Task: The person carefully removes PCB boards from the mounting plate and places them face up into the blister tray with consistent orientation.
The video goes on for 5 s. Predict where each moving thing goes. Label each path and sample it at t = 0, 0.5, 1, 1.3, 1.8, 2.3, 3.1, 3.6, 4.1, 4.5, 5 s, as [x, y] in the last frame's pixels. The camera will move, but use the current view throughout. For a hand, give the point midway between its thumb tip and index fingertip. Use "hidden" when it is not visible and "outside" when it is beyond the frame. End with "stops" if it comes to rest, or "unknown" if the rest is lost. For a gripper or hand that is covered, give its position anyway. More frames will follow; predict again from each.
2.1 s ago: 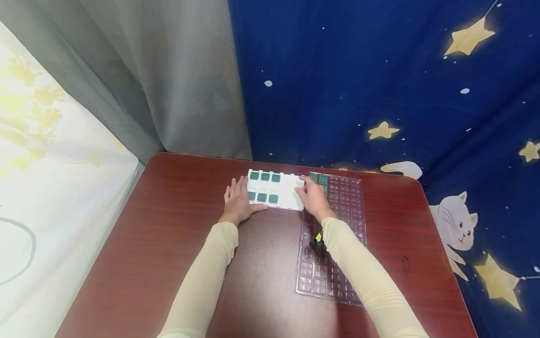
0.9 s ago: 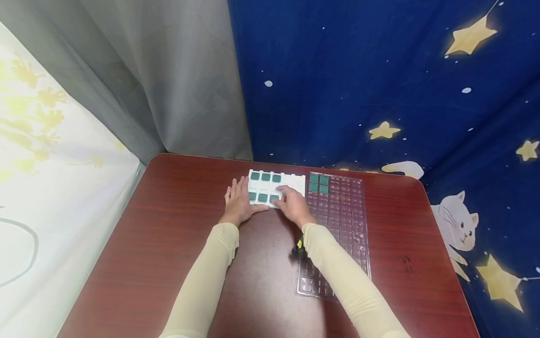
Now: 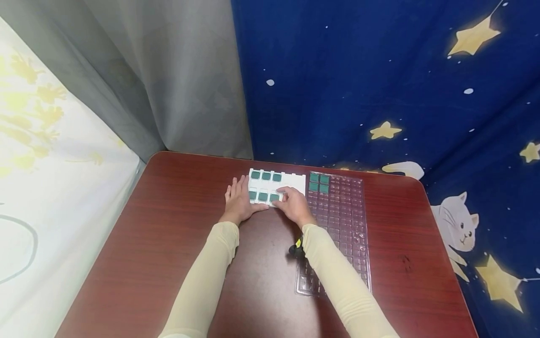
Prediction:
small green square PCB: [274, 197] [275, 197] [275, 197] [275, 197] [284, 196] [302, 193] [313, 194] stops
right hand: [270, 197] [269, 198] [269, 198] [269, 197] [279, 196] [298, 193] [309, 193] stops

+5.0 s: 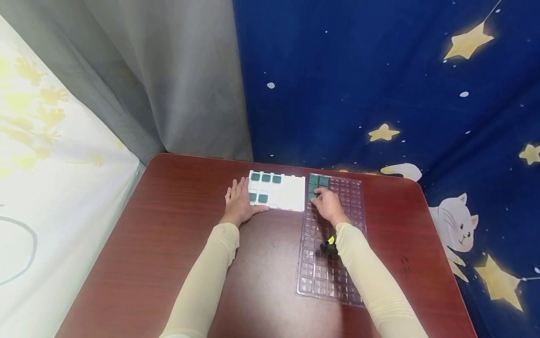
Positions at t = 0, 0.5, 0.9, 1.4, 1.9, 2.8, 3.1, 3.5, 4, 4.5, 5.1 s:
small green square PCB: [277, 179] [277, 179] [277, 179] [277, 179] [277, 180] [277, 179] [277, 179] [277, 178] [277, 179] [277, 179] [292, 185]
right hand: [308, 194] [288, 183] [278, 181] [277, 180] [272, 179] [273, 177] [274, 177] [274, 178] [274, 177] [273, 179] [288, 184]

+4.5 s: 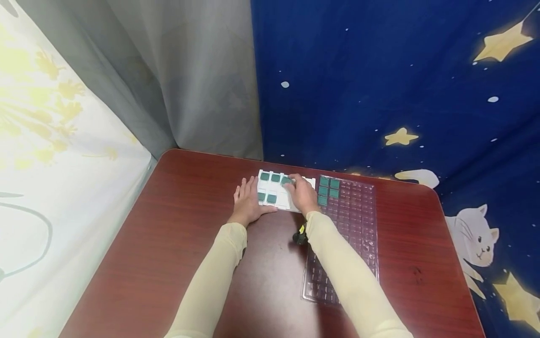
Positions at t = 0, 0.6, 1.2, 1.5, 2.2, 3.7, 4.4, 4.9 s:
small green square PCB: [287, 180] [301, 187] [328, 195] [332, 198] [334, 202] stops
right hand: [283, 180] [298, 186] [324, 194] [330, 198] stops

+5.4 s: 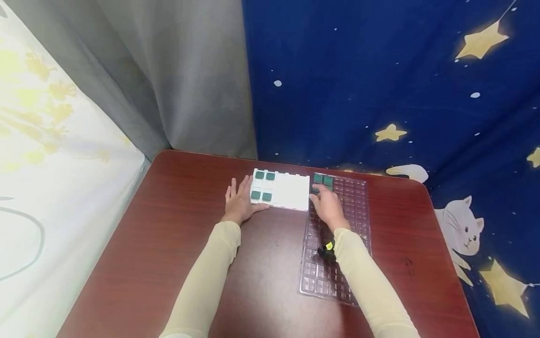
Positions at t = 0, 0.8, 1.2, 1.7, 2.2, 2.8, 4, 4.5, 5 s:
small green square PCB: [267, 197] [267, 197] [267, 196] [268, 196] [267, 196] [267, 196] [292, 190] [310, 196] [317, 201]
right hand: [307, 190] [268, 192] [265, 195] [262, 197] [262, 196] [263, 196] [289, 189] [307, 195] [314, 201]

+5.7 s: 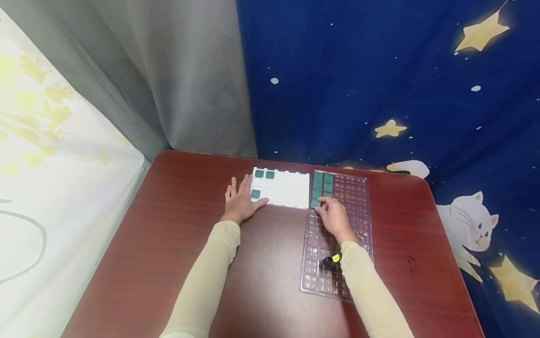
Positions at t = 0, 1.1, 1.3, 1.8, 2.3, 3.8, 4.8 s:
right hand: [312, 203] [313, 202] [313, 203] [313, 203] [312, 203] [268, 178] [266, 175]

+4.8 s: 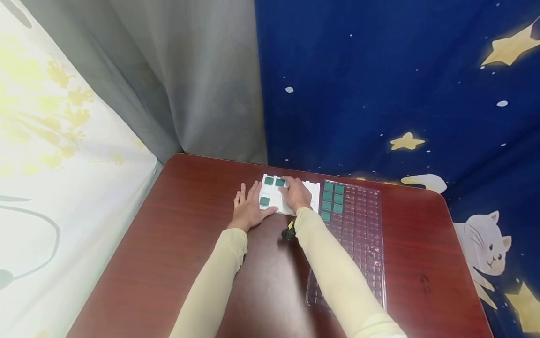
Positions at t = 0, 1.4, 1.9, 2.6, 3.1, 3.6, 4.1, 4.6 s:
small green square PCB: [280, 182] [280, 182] [281, 182] [291, 183] [305, 191] [320, 202] [336, 210] [338, 214]
right hand: [276, 182] [276, 181] [277, 181] [287, 182] [301, 190] [317, 201] [333, 209] [335, 212]

